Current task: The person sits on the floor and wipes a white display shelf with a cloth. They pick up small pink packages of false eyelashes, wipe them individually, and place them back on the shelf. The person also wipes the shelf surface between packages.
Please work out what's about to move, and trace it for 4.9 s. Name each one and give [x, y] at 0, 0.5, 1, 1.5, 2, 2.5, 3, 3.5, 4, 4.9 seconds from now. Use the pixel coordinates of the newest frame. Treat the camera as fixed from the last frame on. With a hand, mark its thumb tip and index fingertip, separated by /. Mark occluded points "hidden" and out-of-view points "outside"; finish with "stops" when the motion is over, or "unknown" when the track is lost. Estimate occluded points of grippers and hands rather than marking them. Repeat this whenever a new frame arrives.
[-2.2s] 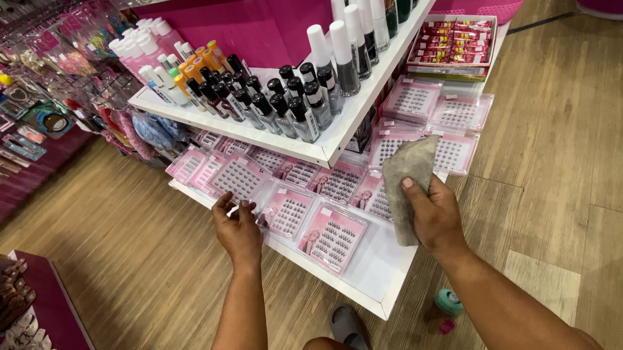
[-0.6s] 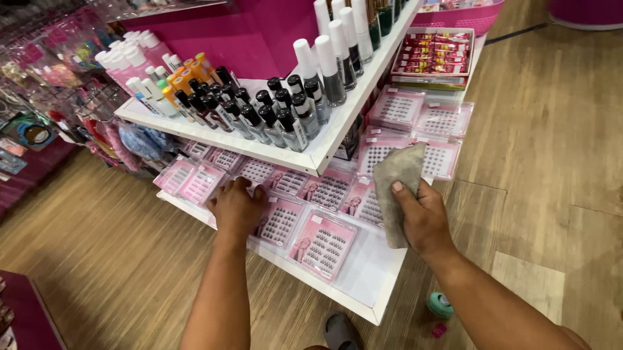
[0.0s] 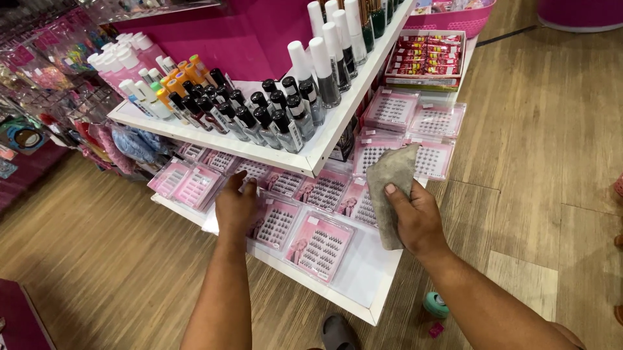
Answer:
grey-beige cleaning cloth: [390, 187] [390, 186] [390, 190] [389, 191] [389, 192] [384, 194] stops
pink eyelash pack with small lash clusters: [247, 175] [245, 174] [249, 192] [241, 199] [241, 201] [229, 193] [270, 199] [325, 205] [328, 203] [337, 208]
pink eyelash pack with small lash clusters: [253, 168] hidden hidden hidden hidden hidden [287, 208] [351, 213] [358, 210] [342, 212]
left hand: [254, 181]/[247, 175] [249, 174]/[242, 165] [235, 195]/[232, 187] [241, 213]/[221, 207] [251, 214]/[215, 203] [233, 210]/[199, 194] [260, 214]/[233, 210] [304, 218]/[290, 216] [307, 215]/[304, 206] [317, 224]/[312, 210]
right hand: [388, 186]/[384, 193] [388, 185]/[382, 193] [388, 185]/[383, 195] [384, 191]/[381, 199] [386, 193]/[384, 199] [381, 195]/[379, 201] [390, 201]/[407, 166] [368, 206]/[361, 206] [378, 206]/[376, 213] [374, 210]/[366, 206]

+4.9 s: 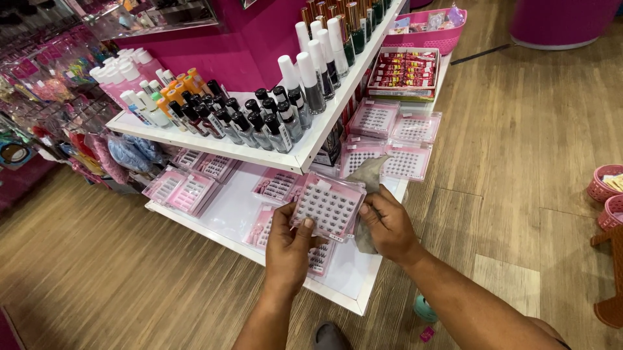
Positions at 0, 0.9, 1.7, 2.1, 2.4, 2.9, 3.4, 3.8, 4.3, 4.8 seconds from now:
grey-beige cleaning cloth: [368, 192] [354, 202] [353, 203] [352, 201] [358, 197] stops
pink eyelash pack with small lash clusters: [327, 206] [232, 188] [226, 180] [235, 179] [239, 180] [242, 178] stops
pink eyelash pack with small lash clusters: [331, 209] [236, 191] [234, 185] hidden hidden hidden hidden hidden hidden hidden
left hand: [308, 221]/[304, 209] [216, 190]/[210, 198] [211, 178]/[198, 194] [220, 181]/[207, 191] [223, 181]/[213, 190] [237, 184]/[220, 184] [256, 192]/[235, 182] [258, 187]/[241, 183] [255, 186]/[238, 182] [257, 184]/[235, 178]
right hand: [361, 208]/[354, 205] [355, 210]/[349, 217] [355, 209]/[350, 218] [354, 209]/[349, 218] [359, 208]/[353, 213] stops

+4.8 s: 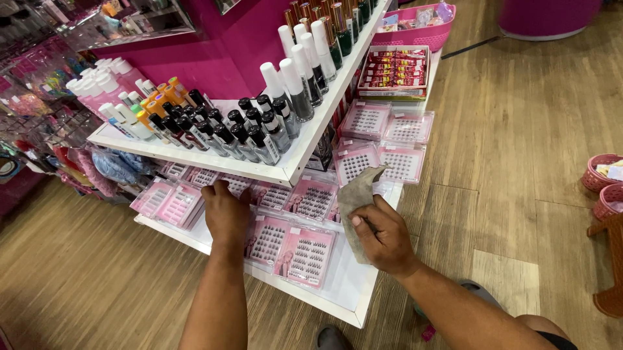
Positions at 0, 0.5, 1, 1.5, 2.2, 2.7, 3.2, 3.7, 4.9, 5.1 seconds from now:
grey-beige cleaning cloth: [355, 206] [353, 210] [365, 202] [344, 210] [396, 197] [392, 190] [406, 148] [398, 141] [341, 237] [333, 241]
left hand: [249, 193]/[226, 187] [260, 207]/[239, 204] [278, 206]/[250, 197] [331, 237]/[311, 217] [347, 265]/[325, 243] [375, 268]/[355, 246] [370, 269]/[354, 251] [372, 270]/[357, 253] [371, 282]/[350, 249] [354, 272]/[349, 256]
right hand: [356, 217]/[349, 221] [359, 215]/[353, 220] [368, 211]/[361, 214] [340, 238]/[340, 225] [397, 200]/[394, 194] [395, 192]/[393, 181] [360, 181]/[392, 168] [352, 184]/[385, 152] [359, 228]/[350, 212] [353, 224]/[346, 209]

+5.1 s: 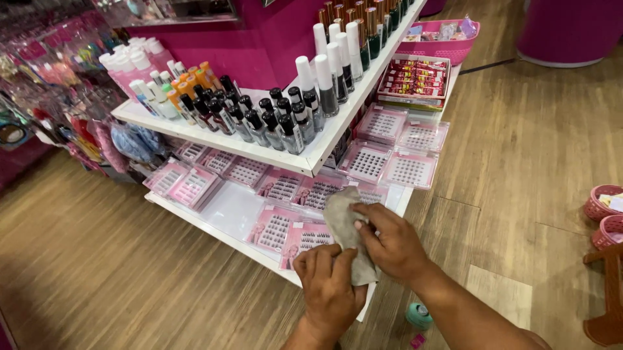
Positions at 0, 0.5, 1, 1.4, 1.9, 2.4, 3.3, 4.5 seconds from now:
grey-beige cleaning cloth: [348, 229] [343, 226] [340, 222] [336, 213] [335, 220] [315, 247] stops
pink eyelash pack with dark lash clusters: [368, 162] [368, 162] [365, 163] [367, 164] [370, 175] [332, 194] [312, 201] [313, 203]
left hand: [358, 267]/[354, 251] [383, 266]/[352, 241] [381, 264]/[353, 241] [380, 261]/[353, 234] [367, 250]/[345, 227] [288, 207]/[281, 203] [250, 178]/[219, 185] [248, 187]/[242, 187]
right hand: [360, 221]/[354, 207] [371, 181]/[390, 152] [365, 184]/[383, 151] [363, 184]/[382, 151] [372, 199]/[393, 174] [333, 219]/[348, 189] [327, 219]/[326, 195] [327, 217]/[327, 193]

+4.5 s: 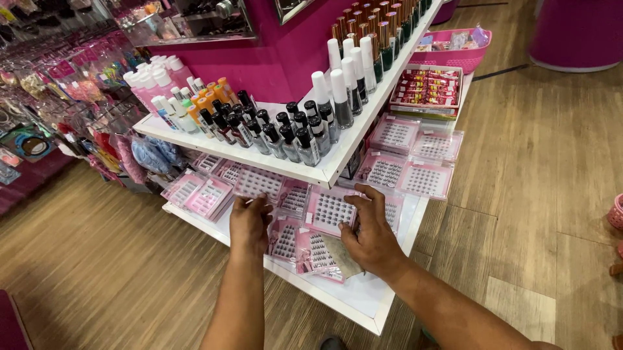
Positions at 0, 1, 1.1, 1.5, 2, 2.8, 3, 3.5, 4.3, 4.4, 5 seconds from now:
pink eyelash pack with small lash clusters: [259, 184] [273, 188] [273, 188] [275, 188] [238, 196] [255, 186] [258, 183] stops
pink eyelash pack with dark lash clusters: [333, 211] [334, 211] [334, 210] [333, 210] [333, 211] [333, 211] [332, 211] [333, 211] [350, 199] [349, 199] [352, 205]
left hand: [265, 195]/[259, 195] [282, 204]/[276, 201] [282, 204]/[276, 201] [281, 203]/[275, 202] [229, 208]/[233, 211] [250, 191]/[251, 199] [253, 189]/[250, 196] [259, 192]/[254, 191] [349, 220]/[343, 203] [348, 222]/[344, 204] [356, 222]/[337, 198]
right hand: [344, 225]/[345, 201] [344, 225]/[346, 200] [345, 225]/[347, 200] [344, 225]/[347, 200] [345, 224]/[348, 199] [344, 225]/[346, 199] [343, 225]/[346, 199] [343, 225]/[347, 199] [353, 214]/[363, 198] [354, 213]/[360, 201] [364, 218]/[368, 211]

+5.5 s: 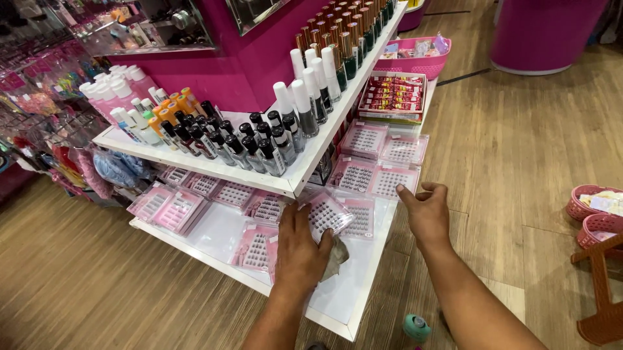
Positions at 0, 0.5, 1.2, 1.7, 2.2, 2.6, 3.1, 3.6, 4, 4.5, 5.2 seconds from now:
pink eyelash pack with small lash clusters: [233, 193] [233, 193] [233, 193] [233, 193] [233, 193] [230, 193] [225, 201] [222, 205] [223, 202] [221, 198] [230, 196]
pale pink eyelash pack with fine lash clusters: [395, 183] [403, 179] [337, 199] [311, 203] [307, 205] [306, 205] [302, 206] [308, 204] [321, 196] [349, 187] [372, 181]
left hand: [328, 230]/[307, 204] [327, 231]/[308, 206] [306, 225]/[290, 206] [235, 217]/[225, 217] [235, 199]/[214, 201] [240, 197]/[223, 202] [247, 221]/[238, 218] [244, 220]/[237, 219] [238, 221]/[233, 220] [223, 214]/[221, 212] [230, 206]/[219, 204]
right hand: [400, 187]/[423, 186] [411, 191]/[416, 187] [355, 206]/[352, 200] [332, 206]/[330, 193] [327, 207]/[324, 195] [327, 209]/[324, 196] [324, 211]/[322, 198] [330, 211]/[328, 197] [343, 203]/[341, 191] [372, 202]/[373, 190] [393, 198]/[396, 189]

